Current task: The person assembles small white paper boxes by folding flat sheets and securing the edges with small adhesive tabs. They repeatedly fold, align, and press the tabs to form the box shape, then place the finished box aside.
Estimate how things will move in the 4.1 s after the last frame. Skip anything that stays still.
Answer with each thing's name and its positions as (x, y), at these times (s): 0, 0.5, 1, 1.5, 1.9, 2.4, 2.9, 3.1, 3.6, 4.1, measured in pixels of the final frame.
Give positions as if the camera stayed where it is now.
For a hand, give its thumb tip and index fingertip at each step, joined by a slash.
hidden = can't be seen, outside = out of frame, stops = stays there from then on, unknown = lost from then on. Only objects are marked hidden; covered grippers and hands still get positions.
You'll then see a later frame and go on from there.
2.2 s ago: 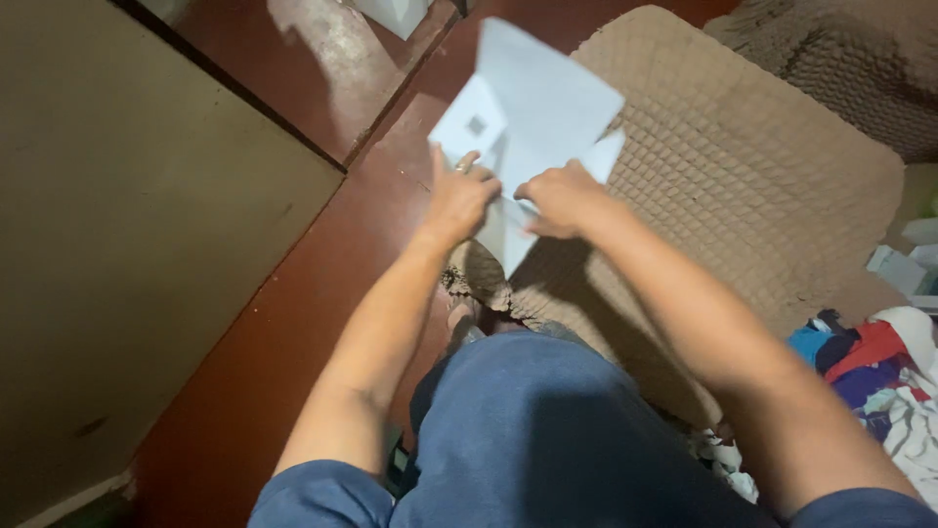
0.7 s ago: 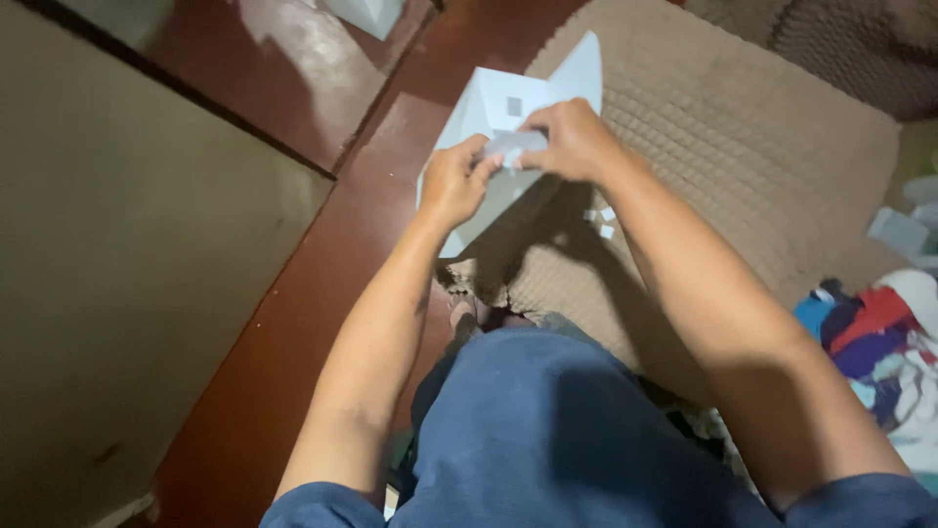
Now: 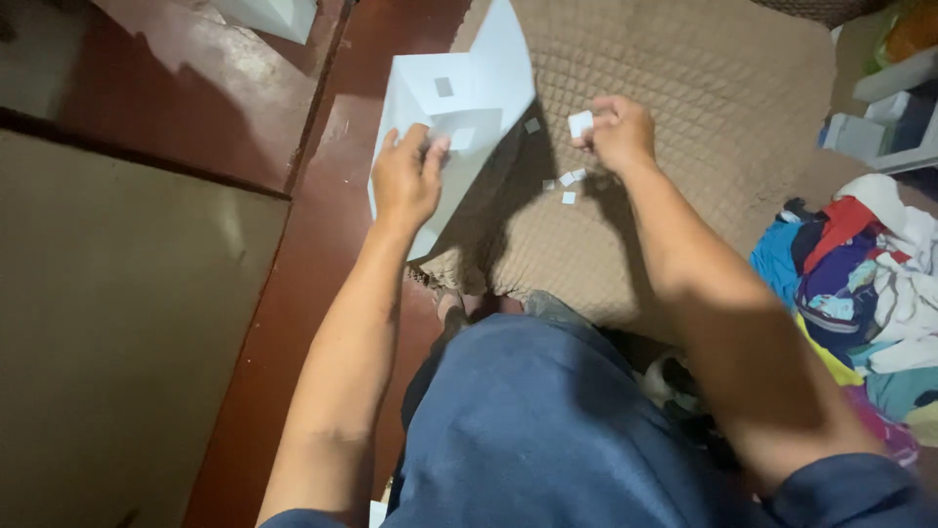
white folding paper box: (451, 132) (435, 147) (432, 158) (430, 161) (422, 162) (434, 160) (432, 157) (429, 156) stops
small white paper square: (580, 125) (559, 165) stops
left hand: (446, 145)/(436, 148) (416, 159)/(411, 159) (407, 201)/(395, 162) (421, 222)/(418, 190) (419, 224)/(413, 204) (421, 214)/(420, 212) (414, 203)/(409, 207) (409, 209)/(411, 208) (414, 217)/(418, 216) (400, 217)/(398, 224)
right hand: (590, 132)/(591, 103) (457, 146)/(461, 126) (454, 154)/(463, 130) (441, 217)/(432, 187) (435, 210)/(427, 206) (438, 207)/(436, 211) (448, 189)/(448, 191) (448, 191)/(451, 189) (463, 196)/(454, 192) (457, 190)/(459, 182)

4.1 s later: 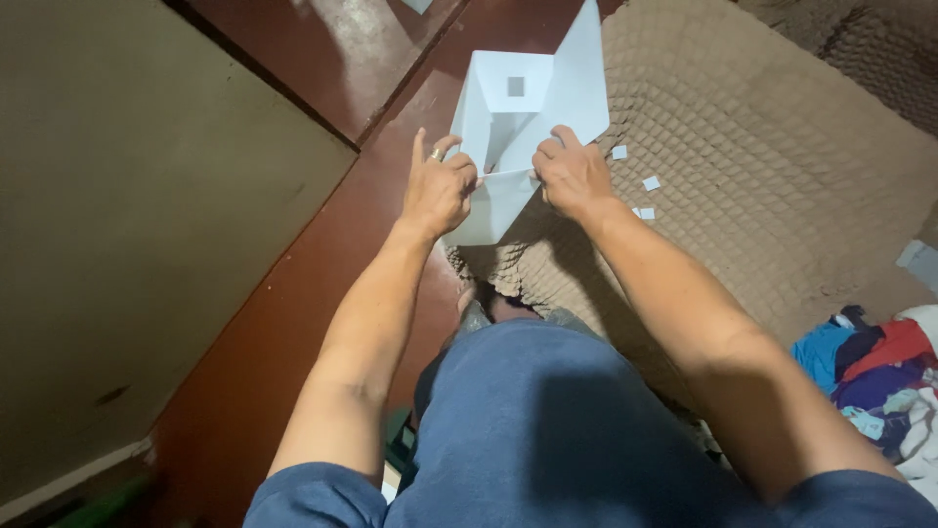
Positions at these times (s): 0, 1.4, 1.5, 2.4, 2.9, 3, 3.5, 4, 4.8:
white folding paper box: (516, 135) (492, 116) (488, 111) (492, 121) (487, 116) (501, 131) (513, 170) (506, 165) (527, 168)
small white paper square: hidden hidden hidden hidden (642, 140) (638, 175) hidden hidden hidden
left hand: (474, 184)/(470, 189) (503, 174)/(494, 117) (515, 150)/(505, 116) (507, 123)/(509, 120) (497, 90)/(496, 90) (495, 79)/(491, 83) (472, 90)/(450, 64) (516, 146)/(493, 133) (546, 123)/(525, 116)
right hand: (536, 175)/(541, 168) (544, 129)/(551, 121) (528, 127)/(534, 116) (522, 144)/(522, 118) (638, 139)/(641, 128) (643, 160)/(663, 133) (581, 118)/(587, 85) (531, 126)/(529, 69) (570, 123)/(577, 120)

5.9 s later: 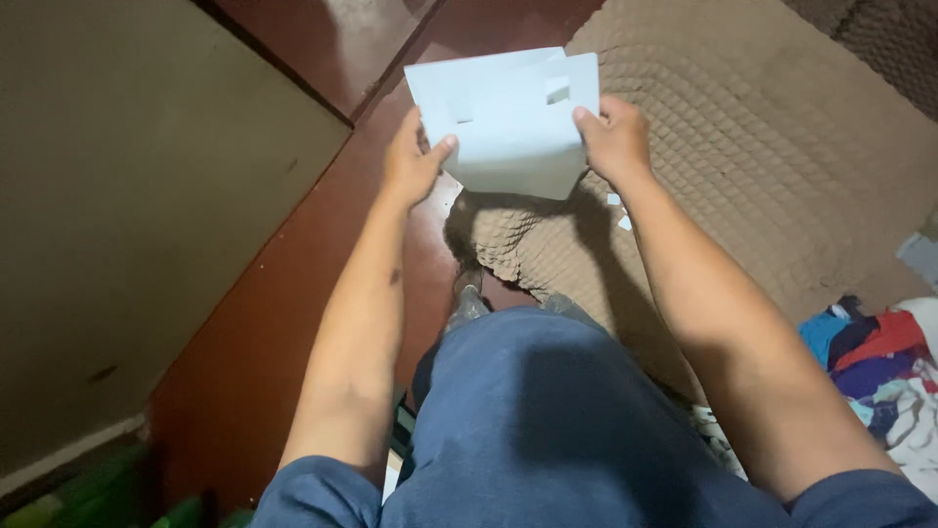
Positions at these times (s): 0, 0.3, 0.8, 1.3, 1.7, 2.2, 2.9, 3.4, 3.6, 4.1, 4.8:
white folding paper box: (509, 122) (506, 121) (490, 119) (486, 125) (483, 123) (503, 130) (502, 119) (508, 125) (508, 123) (516, 130) (513, 137)
left hand: (456, 144)/(432, 104) (457, 148)/(426, 106) (471, 185)/(456, 143) (471, 179)/(465, 159) (469, 171)/(481, 165) (499, 170)/(502, 166) (515, 165)/(502, 169) (467, 172)/(472, 166) (476, 166)/(470, 165) (482, 179)/(481, 174) (479, 177)/(467, 166)
right hand: (578, 112)/(583, 106) (563, 123)/(600, 60) (513, 158)/(507, 133) (505, 165)/(514, 164) (514, 164)/(515, 165) (559, 160)/(551, 166) (537, 165)/(551, 164) (564, 154)/(574, 155) (562, 155)/(578, 151) (543, 166)/(545, 167) (517, 175)/(539, 179)

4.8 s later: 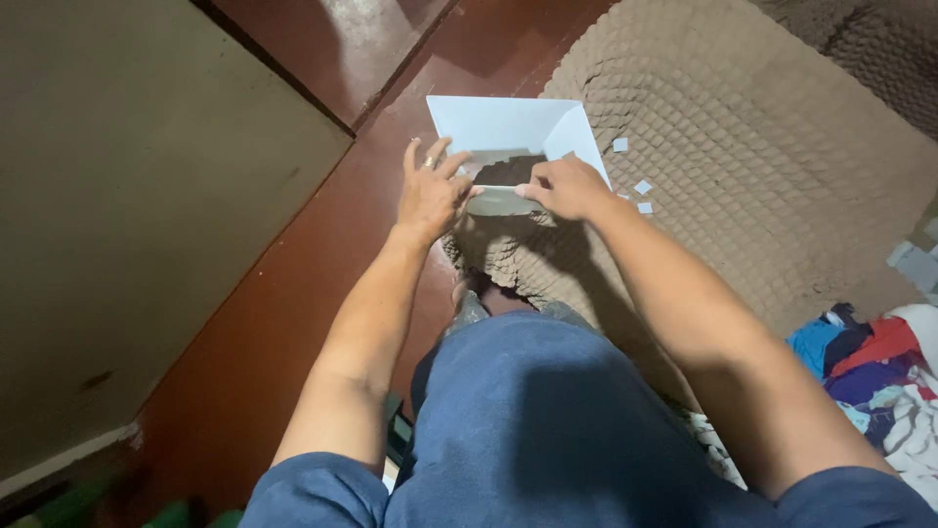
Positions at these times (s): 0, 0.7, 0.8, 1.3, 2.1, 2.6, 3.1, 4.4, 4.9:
white folding paper box: (516, 154) (528, 182) (527, 183) (505, 196) (521, 211) (510, 153) (501, 148) (517, 167) (516, 180)
left hand: (481, 192)/(470, 181) (464, 185)/(461, 147) (462, 188)/(460, 145) (444, 176)/(440, 131) (500, 135)/(513, 120) (441, 173)/(374, 124) (476, 171)/(431, 121) (481, 162)/(485, 125) (539, 162)/(527, 165)
right hand: (518, 191)/(539, 195) (517, 208)/(535, 229) (518, 208)/(540, 218) (524, 284)/(518, 259) (512, 212)/(514, 196) (506, 133)/(518, 128) (520, 144)/(529, 138) (560, 181)/(546, 174) (594, 188)/(601, 185)

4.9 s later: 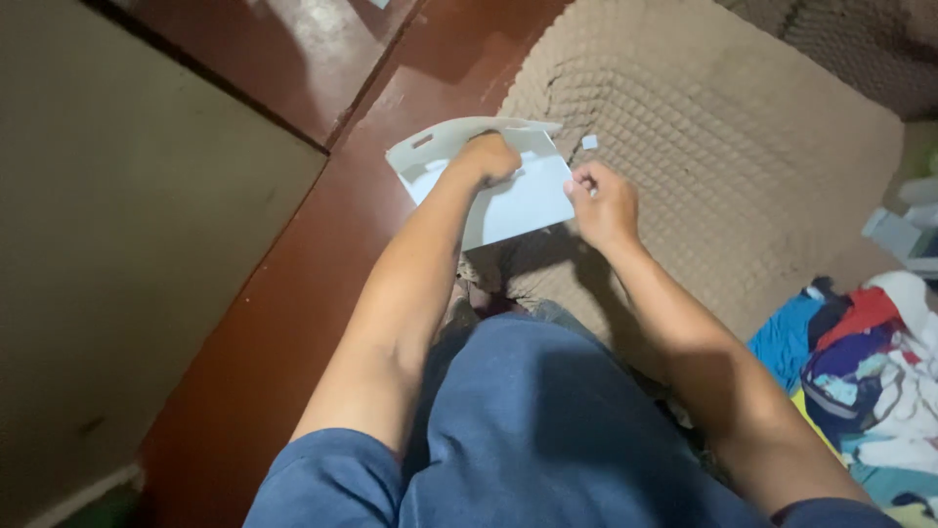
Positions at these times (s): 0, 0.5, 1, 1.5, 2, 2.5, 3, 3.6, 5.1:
white folding paper box: (491, 183) (494, 180) (482, 182) (483, 182) (479, 167) (470, 160) (471, 165) (480, 163) (467, 162)
left hand: (513, 164)/(501, 168) (529, 147)/(528, 148) (523, 148)/(517, 157) (500, 161)/(495, 145) (402, 188)/(408, 161) (411, 179)/(412, 143) (421, 168)/(424, 163) (435, 159)/(431, 137) (428, 183)/(429, 167)
right hand: (567, 185)/(574, 181) (564, 182)/(570, 188) (559, 173)/(558, 176) (522, 191)/(525, 169) (473, 199)/(470, 166) (456, 223)/(436, 177) (456, 227)/(436, 190) (451, 202)/(454, 198) (445, 194)/(468, 196)

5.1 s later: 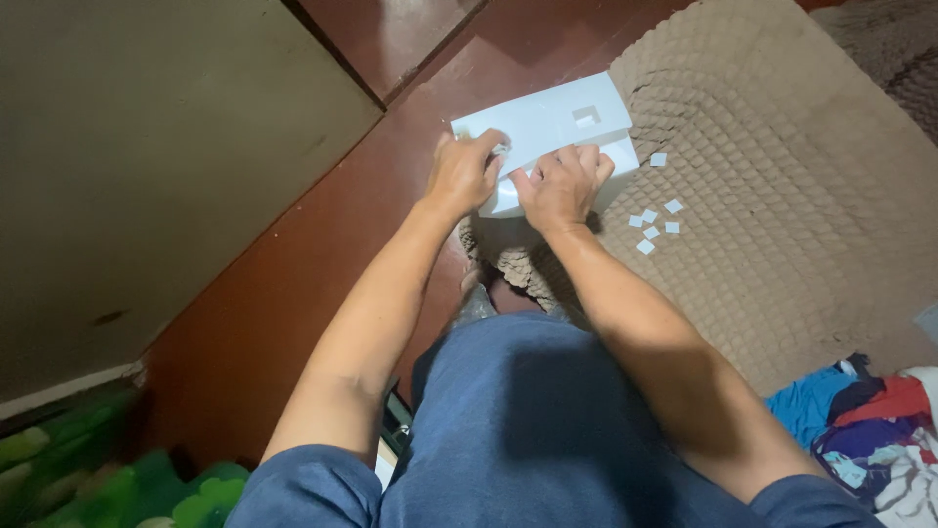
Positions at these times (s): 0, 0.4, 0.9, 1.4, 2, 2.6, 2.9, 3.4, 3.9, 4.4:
left hand: (500, 159)/(505, 143) (493, 157)/(499, 154) (493, 164)/(501, 158) (497, 158)/(505, 163) (491, 162)/(502, 162) (495, 165)/(500, 157) (501, 159)/(500, 153) (512, 176)/(503, 165) (509, 163)/(505, 151) (531, 196)/(527, 166)
right hand: (514, 174)/(537, 182) (514, 175)/(538, 185) (521, 174)/(538, 187) (526, 172)/(539, 187) (529, 175)/(538, 189) (533, 177)/(540, 189) (525, 181)/(526, 161) (528, 183)/(532, 182) (524, 200)/(513, 169) (584, 182)/(644, 146)

